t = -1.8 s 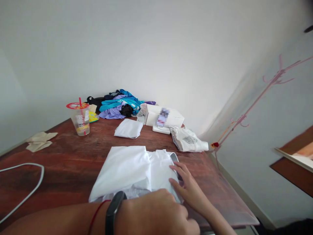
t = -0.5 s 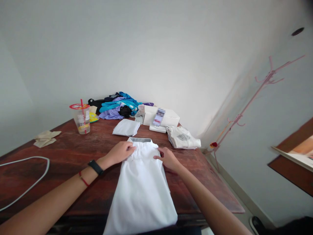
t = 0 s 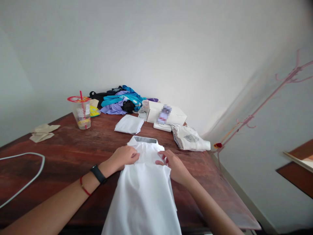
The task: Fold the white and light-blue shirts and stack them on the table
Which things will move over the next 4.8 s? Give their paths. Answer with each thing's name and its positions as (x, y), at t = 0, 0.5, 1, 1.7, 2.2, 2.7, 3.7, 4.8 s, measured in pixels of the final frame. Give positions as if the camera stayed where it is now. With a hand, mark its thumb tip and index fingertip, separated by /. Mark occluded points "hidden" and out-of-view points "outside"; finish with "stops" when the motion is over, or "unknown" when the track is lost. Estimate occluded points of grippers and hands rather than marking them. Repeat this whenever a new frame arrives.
white collared long-sleeve shirt: (143, 189) (141, 191) (142, 192) (140, 196) (138, 196) (126, 190) (142, 191) (142, 198)
left hand: (138, 155)/(131, 160) (137, 153)/(132, 161) (138, 150)/(132, 158) (141, 152)/(144, 137) (141, 149)/(146, 147) (99, 122)/(96, 132) (123, 133)/(120, 135) (131, 175)/(140, 165)
right hand: (157, 162)/(157, 157) (166, 179)/(144, 209) (155, 160)/(157, 151) (151, 150)/(151, 152) (146, 148)/(143, 148) (143, 191)/(137, 175) (186, 176)/(183, 173) (190, 211)/(189, 192)

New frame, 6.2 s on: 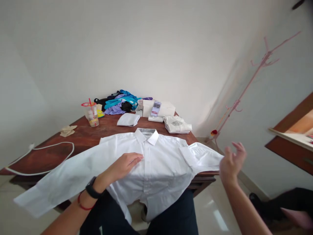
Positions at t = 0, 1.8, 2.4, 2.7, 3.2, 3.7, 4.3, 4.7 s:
left hand: (140, 158)/(144, 158) (137, 143)/(136, 135) (135, 141)/(135, 134) (122, 144)/(125, 136) (120, 146)/(124, 135) (119, 143)/(123, 134) (120, 139)/(121, 137) (120, 139)/(122, 136)
right hand: (229, 146)/(231, 141) (163, 143)/(163, 138) (161, 138)/(163, 134) stops

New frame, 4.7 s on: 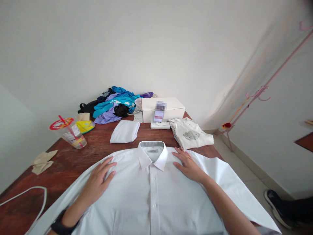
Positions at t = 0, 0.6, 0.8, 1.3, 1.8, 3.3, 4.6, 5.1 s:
left hand: (115, 172)/(117, 164) (114, 172)/(116, 164) (115, 172)/(116, 161) (152, 189)/(153, 170) (152, 190)/(152, 171) (149, 188)/(151, 171) (146, 186)/(151, 171) (101, 199)/(101, 182)
right hand: (174, 163)/(172, 153) (175, 161)/(172, 154) (174, 162)/(172, 153) (162, 187)/(160, 169) (164, 183)/(164, 167) (166, 183)/(164, 168) (166, 182)/(163, 168) (167, 191)/(165, 172)

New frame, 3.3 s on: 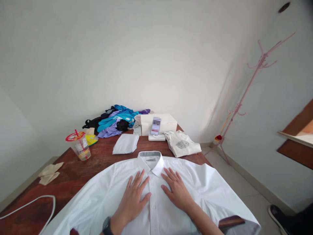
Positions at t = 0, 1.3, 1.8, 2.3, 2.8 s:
white collared long-sleeve shirt: (154, 199) (154, 199) (154, 199) (154, 199) (155, 205)
left hand: (148, 193)/(150, 177) (146, 192)/(149, 177) (104, 207)/(104, 191) (105, 204)/(105, 188) (146, 200)/(148, 182)
right hand: (163, 187)/(161, 175) (163, 186)/(160, 175) (164, 194)/(162, 178) (196, 190)/(192, 183) (248, 215)/(236, 208)

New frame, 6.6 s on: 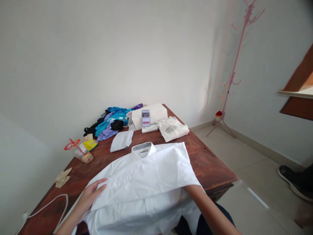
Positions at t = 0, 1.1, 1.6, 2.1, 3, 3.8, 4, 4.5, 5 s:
white collared long-sleeve shirt: (147, 189) (145, 196) (146, 201) (144, 201) (147, 195) (144, 203) (143, 197) (147, 184) (149, 189)
left hand: (106, 183)/(107, 180) (102, 189)/(105, 183) (101, 190)/(107, 182) (101, 187)/(107, 181) (136, 183)/(134, 170) (140, 167)/(142, 157) (143, 160)/(147, 154) (143, 157)/(146, 159) (144, 161)/(152, 161)

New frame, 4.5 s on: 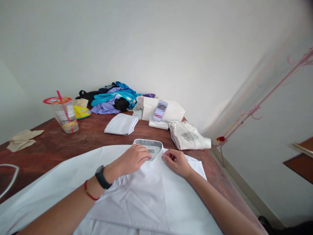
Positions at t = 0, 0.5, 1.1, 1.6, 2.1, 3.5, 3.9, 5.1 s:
white collared long-sleeve shirt: (142, 195) (143, 203) (142, 206) (142, 203) (142, 203) (143, 206) (139, 203) (126, 231)
left hand: (149, 157)/(152, 160) (148, 162)/(158, 165) (150, 168)/(157, 163) (154, 165)/(158, 161) unknown
right hand: (164, 156)/(165, 160) (164, 162)/(162, 159) (162, 178)/(164, 178) (163, 172)/(163, 170) (163, 166)/(164, 166) (167, 160)/(167, 161) (165, 158)/(167, 162) (135, 205)/(133, 189)

